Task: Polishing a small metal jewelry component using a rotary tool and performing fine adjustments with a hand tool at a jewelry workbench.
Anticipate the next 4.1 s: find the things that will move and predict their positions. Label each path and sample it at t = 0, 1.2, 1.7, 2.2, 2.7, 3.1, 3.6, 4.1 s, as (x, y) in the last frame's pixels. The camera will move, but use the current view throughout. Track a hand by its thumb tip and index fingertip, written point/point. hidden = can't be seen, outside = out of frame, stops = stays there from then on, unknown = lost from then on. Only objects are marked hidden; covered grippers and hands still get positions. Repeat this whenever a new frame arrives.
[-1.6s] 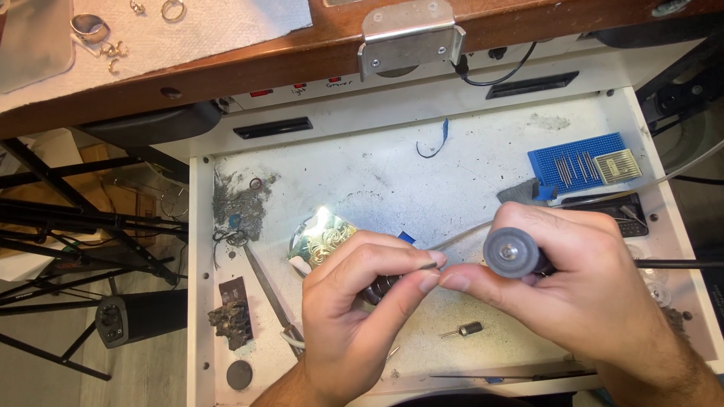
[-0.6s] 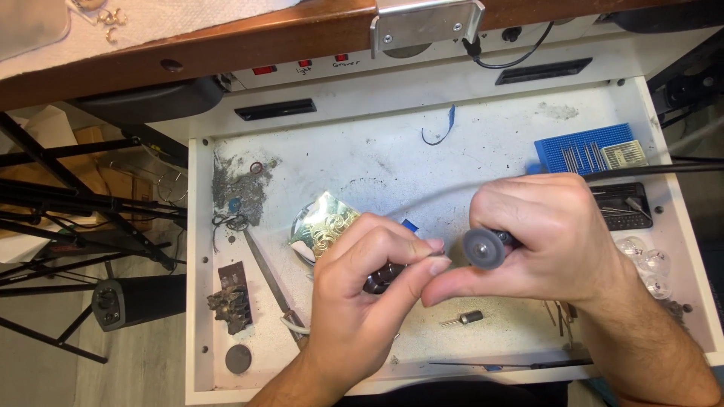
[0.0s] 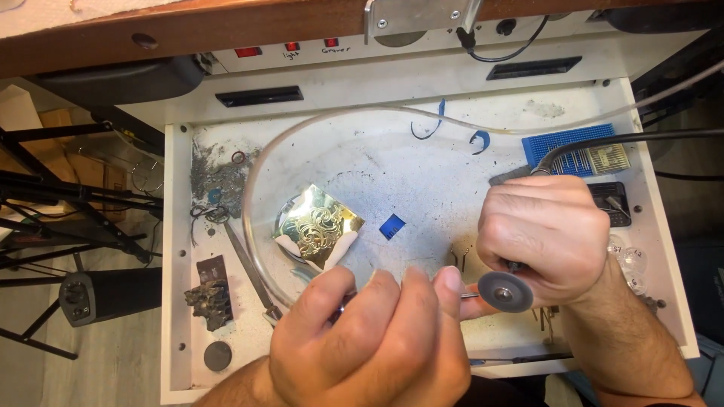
rotary tool with gray polishing wheel: (507, 287) (486, 254) (509, 271) (450, 305) (498, 352) (485, 246) (465, 246) (460, 246)
steel graver handpiece with clear hose: (348, 301) hidden (422, 275) (388, 275) (376, 267) (331, 222) (347, 217) (318, 192)
left hand: (477, 292)/(448, 287) (463, 276)/(432, 252) (440, 274)/(430, 245) (363, 268)/(395, 270) (359, 252)/(374, 234) (389, 253)/(321, 172) (400, 254)/(347, 181) (355, 189)/(339, 142)
right hand: (451, 305)/(508, 268) (430, 300)/(492, 259) (440, 278)/(446, 267) (411, 284)/(419, 281) (427, 320)/(443, 307) (426, 330)/(493, 283) (398, 324)/(484, 279) (402, 321)/(483, 275)

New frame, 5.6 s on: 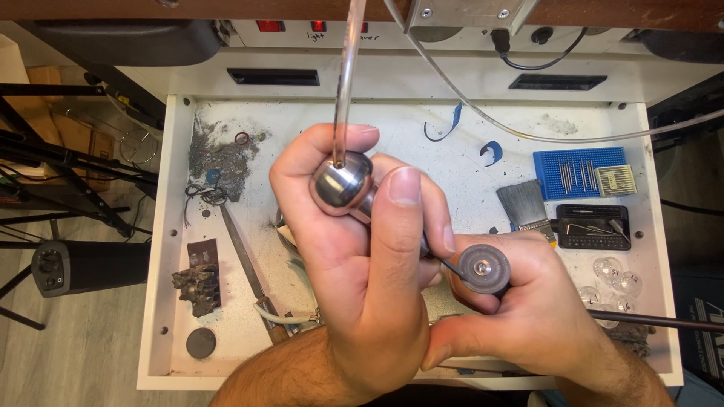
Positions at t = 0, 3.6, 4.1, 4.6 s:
rotary tool with gray polishing wheel: (486, 271) (490, 287) stops
steel graver handpiece with clear hose: (353, 192) (339, 213) (346, 218) (340, 201)
left hand: (397, 181)/(372, 145) (383, 201)/(367, 156) (381, 205)/(367, 164) (384, 193)/(370, 153)
right hand: (416, 350)/(508, 304) (427, 365)/(509, 308) (423, 358)/(498, 304) (424, 360)/(506, 310)

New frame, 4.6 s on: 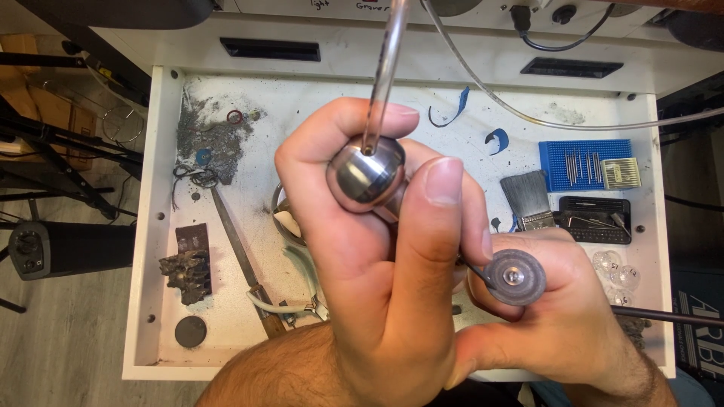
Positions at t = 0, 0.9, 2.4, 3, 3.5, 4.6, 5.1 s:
rotary tool with gray polishing wheel: (515, 278) (512, 276) (505, 272) stops
left hand: (435, 175)/(409, 128) (425, 178)/(396, 130) (439, 179)/(397, 132) (430, 179)/(391, 133) (423, 177)/(385, 131) (424, 178)/(386, 138) (423, 178)/(381, 139)
right hand: (445, 360)/(534, 309) (444, 355)/(531, 306) (437, 350)/(528, 302) stops

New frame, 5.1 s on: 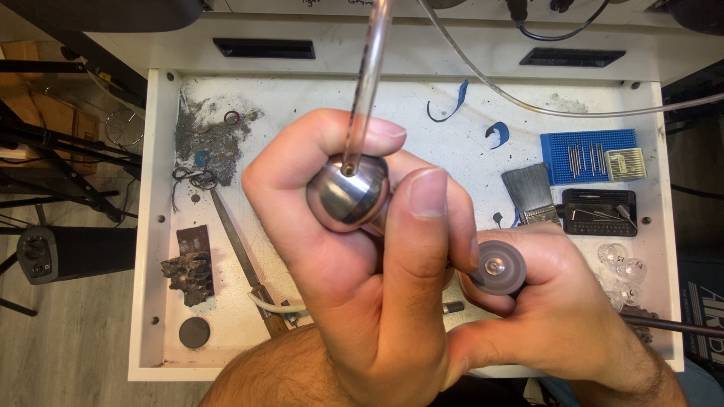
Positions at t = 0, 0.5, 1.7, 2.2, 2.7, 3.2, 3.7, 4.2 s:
steel graver handpiece with clear hose: (355, 197) (355, 197) (354, 198) (355, 198) (355, 199) (354, 199) (355, 200) (345, 213)
left hand: (401, 184)/(360, 143) (395, 192)/(355, 150) (386, 197)/(348, 154) (383, 198)/(345, 154) (381, 194)/(339, 157) (377, 193)/(337, 156) (373, 195)/(333, 158) (354, 192)/(316, 155)

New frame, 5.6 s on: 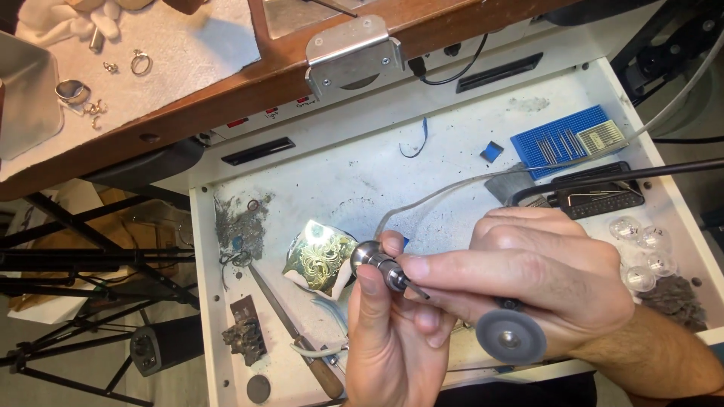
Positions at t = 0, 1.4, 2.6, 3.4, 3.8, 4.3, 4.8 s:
rotary tool with gray polishing wheel: (509, 328) (493, 283) (472, 250) (472, 221) (477, 230) (474, 233) (470, 232)
steel graver handpiece with clear hose: (387, 271) (410, 285) (419, 283) (423, 277) (424, 287) stops
left hand: (364, 270)/(395, 251) (381, 279)/(456, 347) (406, 298)/(493, 394) (460, 343)/(390, 291) (456, 360)/(396, 300) (459, 363)/(395, 299) (454, 365)/(391, 302)
right hand: (417, 287)/(419, 253) (410, 261)/(406, 247) (412, 272)/(418, 240) (419, 243)/(427, 229) (421, 252)/(434, 232) stops

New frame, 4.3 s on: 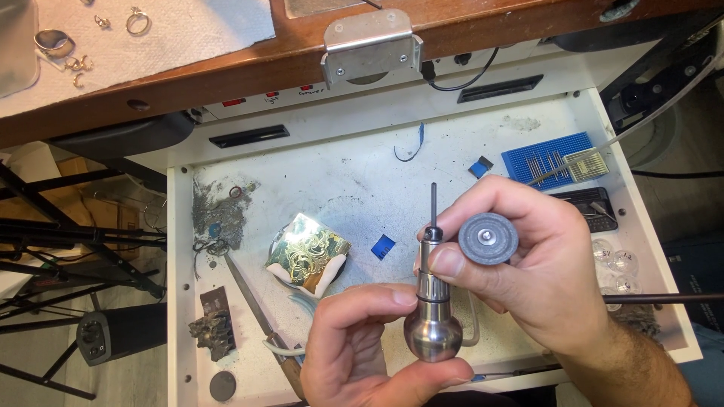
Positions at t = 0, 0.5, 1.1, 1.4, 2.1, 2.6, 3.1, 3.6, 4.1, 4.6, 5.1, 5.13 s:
rotary tool with gray polishing wheel: (490, 240) (485, 239) (476, 263) (474, 276) (454, 256) (453, 257) (453, 255) (461, 251) (461, 243) stops
steel graver handpiece with clear hose: (433, 292) (429, 291) (409, 298) (386, 305) (357, 277) (359, 278) (320, 273) (320, 273) (306, 261) (311, 267) (314, 277) (314, 277)
left hand: (471, 371)/(403, 301) (465, 373)/(399, 303) (426, 358)/(390, 261) (396, 323)/(402, 233) (382, 298)/(407, 248) (387, 270)/(402, 249) (379, 246)/(408, 249) (396, 247)/(412, 239) (395, 252)/(399, 223) (393, 236)/(404, 232) (384, 230)/(399, 232) (382, 230)/(398, 233)
right hand: (431, 258)/(445, 235) (427, 256)/(443, 236) (416, 281)/(421, 253) (410, 297)/(416, 267) (390, 349)/(480, 286) (385, 317)/(477, 285) (400, 293)/(476, 277) (403, 293)/(479, 277) (400, 292)/(478, 272) (410, 283)/(487, 263) stops

